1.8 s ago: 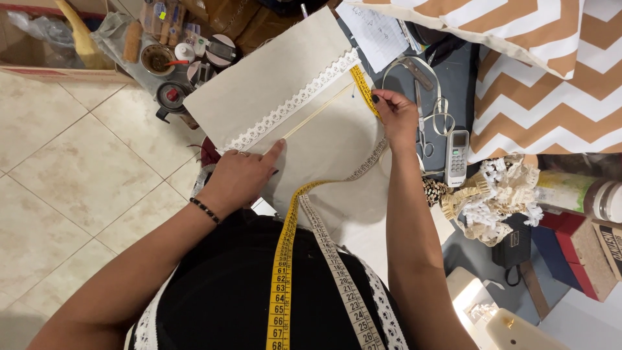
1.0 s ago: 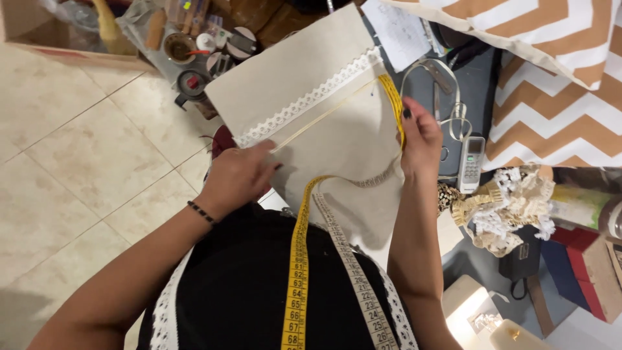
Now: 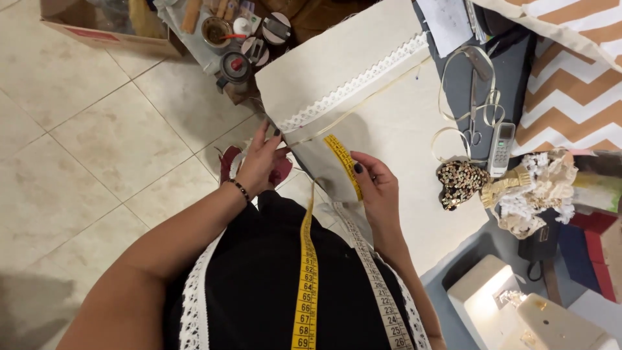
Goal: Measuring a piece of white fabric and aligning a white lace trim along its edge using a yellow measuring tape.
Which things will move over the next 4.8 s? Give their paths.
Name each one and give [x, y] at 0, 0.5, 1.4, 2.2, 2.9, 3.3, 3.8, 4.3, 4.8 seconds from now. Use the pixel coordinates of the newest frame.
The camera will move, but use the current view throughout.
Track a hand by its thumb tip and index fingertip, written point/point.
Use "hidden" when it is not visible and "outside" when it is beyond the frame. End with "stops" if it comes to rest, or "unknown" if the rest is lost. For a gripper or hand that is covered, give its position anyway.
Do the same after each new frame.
yellow measuring tape: [344, 160] [330, 171] [298, 155] [302, 159] [301, 160] [301, 161] [301, 162] [380, 153] [314, 171]
off-white fabric panel: [374, 131] [363, 134] [358, 132] [363, 133] stops
left hand: [281, 127]/[270, 116] [274, 122]/[281, 124] [275, 125]/[285, 133] [291, 140]/[288, 136] [290, 141]/[287, 137] [290, 142]/[287, 137] [289, 141]/[286, 135] [293, 150]/[287, 138] [296, 148]/[291, 136]
right hand: [355, 165]/[352, 152] [336, 180]/[334, 165] [301, 159]/[301, 155] [305, 162]/[305, 157] [303, 163]/[304, 158] [303, 165]/[304, 159] [306, 164]/[306, 159] [439, 142]/[434, 129] [303, 144]/[304, 139]

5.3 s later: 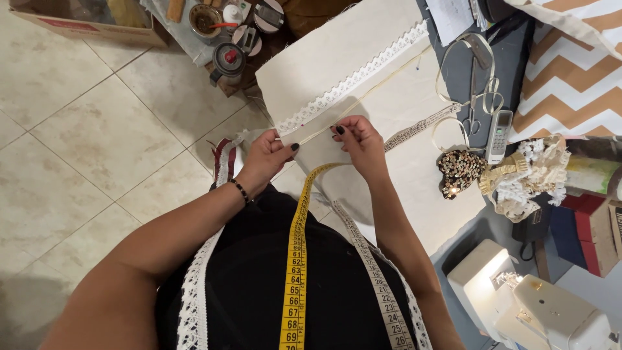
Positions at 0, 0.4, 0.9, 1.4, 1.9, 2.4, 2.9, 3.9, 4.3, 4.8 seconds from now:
right hand: [340, 130]/[339, 125] [339, 127]/[338, 125] [338, 127]/[336, 124] [329, 133]/[330, 132] [343, 117]/[343, 117] [345, 115]/[345, 115] [344, 123]/[343, 123] [315, 144]/[320, 143] stops

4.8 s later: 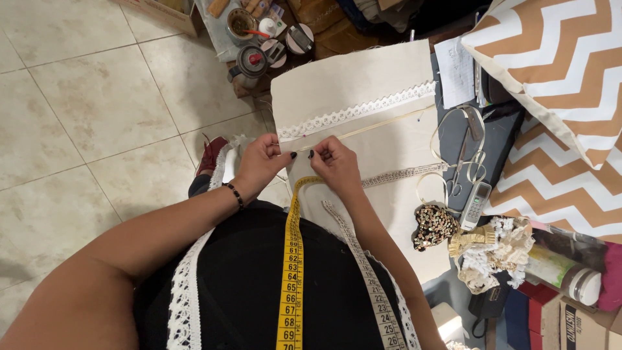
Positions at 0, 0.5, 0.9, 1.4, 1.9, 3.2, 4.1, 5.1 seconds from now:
yellow measuring tape: [306, 180] [306, 180] [306, 180] [306, 180] [306, 180] [306, 180] [314, 198] [247, 224]
off-white fabric panel: [369, 160] [370, 159] [370, 160] [370, 160] [370, 158] [386, 166] [376, 186] [376, 186]
short cream ribbon strip: [362, 129] [362, 130] [362, 131] [362, 130] [362, 130] [483, 208] stops
left hand: [295, 156]/[289, 142] [297, 156]/[292, 143] [298, 157]/[294, 139] [302, 158]/[299, 138] [294, 158]/[292, 138] [286, 133]/[280, 128] [318, 226]/[348, 242] [327, 287]/[335, 292]
right hand: [311, 153]/[316, 154] [308, 154]/[312, 154] [311, 153]/[313, 153] [313, 152]/[314, 154] [310, 155]/[313, 148] [355, 119]/[365, 115] outside [324, 318]/[325, 302]

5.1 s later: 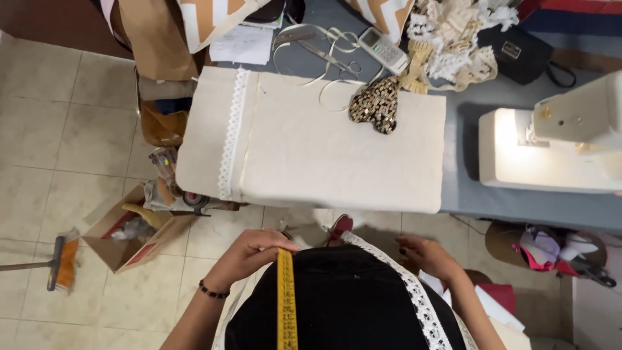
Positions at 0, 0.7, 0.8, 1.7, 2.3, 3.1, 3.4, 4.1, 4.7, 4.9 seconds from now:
yellow measuring tape: [285, 267] [252, 307] stops
off-white fabric panel: [313, 141] [313, 141] [313, 141] [313, 141] [313, 141] [318, 142] [319, 140] [317, 145] [313, 156] [313, 160]
white lace trim strip: [232, 133] [232, 133] [232, 133] [232, 133] [232, 133] [233, 128] [233, 131] [236, 136] [235, 149] [232, 153]
short cream ribbon strip: [250, 136] [250, 136] [250, 136] [250, 136] [250, 136] [251, 127] [251, 131] [250, 139] [248, 153] [246, 157]
leopard-print heart pincushion: [376, 105] [372, 102] [369, 102] [486, 75] [482, 89] stops
long looped cream ribbon: [313, 58] [313, 58] [318, 59] [328, 45] [321, 49] [326, 57] stops
metal scissors: [332, 60] [332, 60] [332, 60] [332, 60] [357, 43] [351, 52] stops
pile of white and cream lace: [457, 44] [457, 44] [457, 44] [457, 44] [441, 47] [441, 63] stops
left hand: [286, 255]/[299, 250] [335, 121]/[336, 107] [334, 98]/[333, 85] [317, 19]/[322, 23] [318, 57]/[342, 50] [194, 178]/[175, 166] [198, 180]/[163, 173] [189, 211]/[188, 209] [178, 221]/[178, 212] [176, 225]/[175, 215]
right hand: [404, 250]/[394, 240] [374, 124]/[377, 87] [376, 117]/[375, 83] [457, 76]/[486, 47] [413, 73]/[413, 64] [435, 167]/[443, 148] [434, 189]/[446, 171] [404, 211]/[397, 209] [412, 235]/[411, 246] [421, 238]/[425, 248]

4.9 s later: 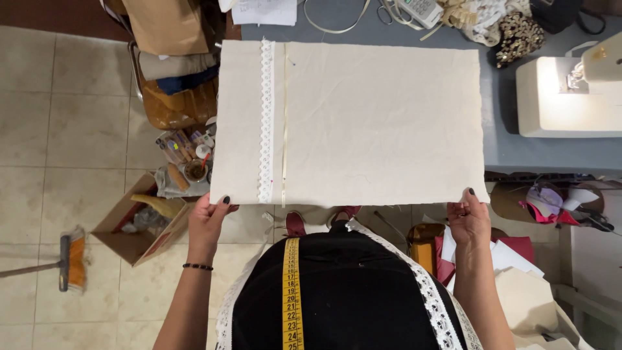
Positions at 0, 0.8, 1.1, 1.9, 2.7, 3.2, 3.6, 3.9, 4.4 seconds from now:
off-white fabric panel: [350, 124] [362, 131] [359, 123] [353, 126] [324, 119] [330, 116] [325, 114] [324, 111] [336, 112]
white lace trim strip: [266, 122] [279, 128] [279, 117] [274, 120] [249, 108] stops
short cream ribbon strip: [285, 124] [297, 129] [297, 118] [294, 120] [270, 109] stops
left hand: [228, 198]/[222, 188] [243, 203]/[236, 189] [246, 184]/[237, 173] [228, 158]/[224, 156] [201, 139]/[199, 135] [206, 139]/[199, 133] [206, 138]/[198, 133] [202, 141]/[195, 137] [205, 144]/[194, 138]
right hand: [469, 191]/[473, 202] [477, 200]/[481, 203] [470, 198]/[474, 202] [472, 189]/[480, 187] [452, 183]/[452, 178] [470, 167]/[465, 169] [464, 170]/[462, 172] [462, 170]/[462, 170] [467, 169]/[468, 168]

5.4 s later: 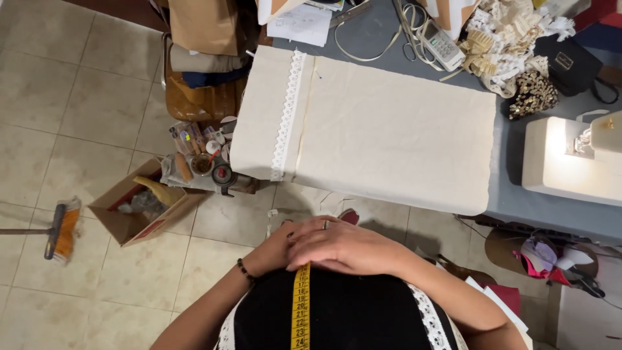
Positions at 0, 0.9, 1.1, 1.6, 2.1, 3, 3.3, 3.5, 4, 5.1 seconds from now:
yellow measuring tape: [302, 277] [316, 172] [291, 148] [264, 153] [273, 135] [270, 140] [269, 141] [269, 141] [271, 142] [290, 160]
left hand: [312, 252]/[322, 241] [315, 190]/[345, 167] [248, 127]/[240, 97] [229, 119]/[226, 114] [232, 114]/[234, 109] [230, 120]/[229, 113] [231, 121]/[230, 114] [231, 121]/[228, 114] [233, 121]/[229, 115] [283, 146]/[290, 136]
right hand: [310, 264]/[290, 270] [326, 127]/[320, 124] [302, 142]/[275, 138] [269, 144]/[264, 125] [284, 115]/[284, 114] [278, 125]/[280, 123] [279, 126]/[281, 124] [279, 126]/[280, 124] [279, 127]/[280, 126] [308, 132]/[304, 130]

